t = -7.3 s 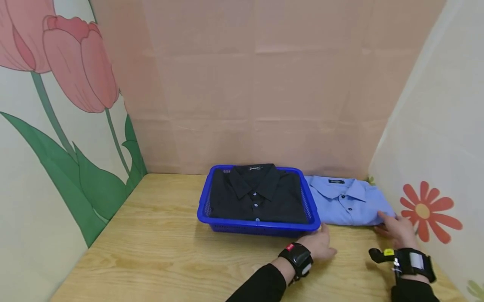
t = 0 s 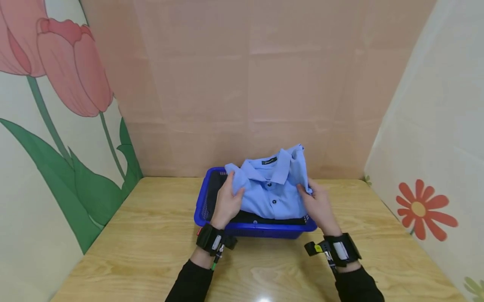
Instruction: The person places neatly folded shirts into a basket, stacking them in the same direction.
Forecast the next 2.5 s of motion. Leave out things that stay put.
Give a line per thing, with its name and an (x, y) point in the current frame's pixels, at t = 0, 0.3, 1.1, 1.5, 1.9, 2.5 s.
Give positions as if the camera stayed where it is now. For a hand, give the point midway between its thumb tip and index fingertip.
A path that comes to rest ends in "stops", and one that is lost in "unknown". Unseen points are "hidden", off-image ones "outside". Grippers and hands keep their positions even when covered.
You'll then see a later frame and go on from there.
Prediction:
folded light blue shirt: hidden (266, 187) (256, 191) (257, 196) stops

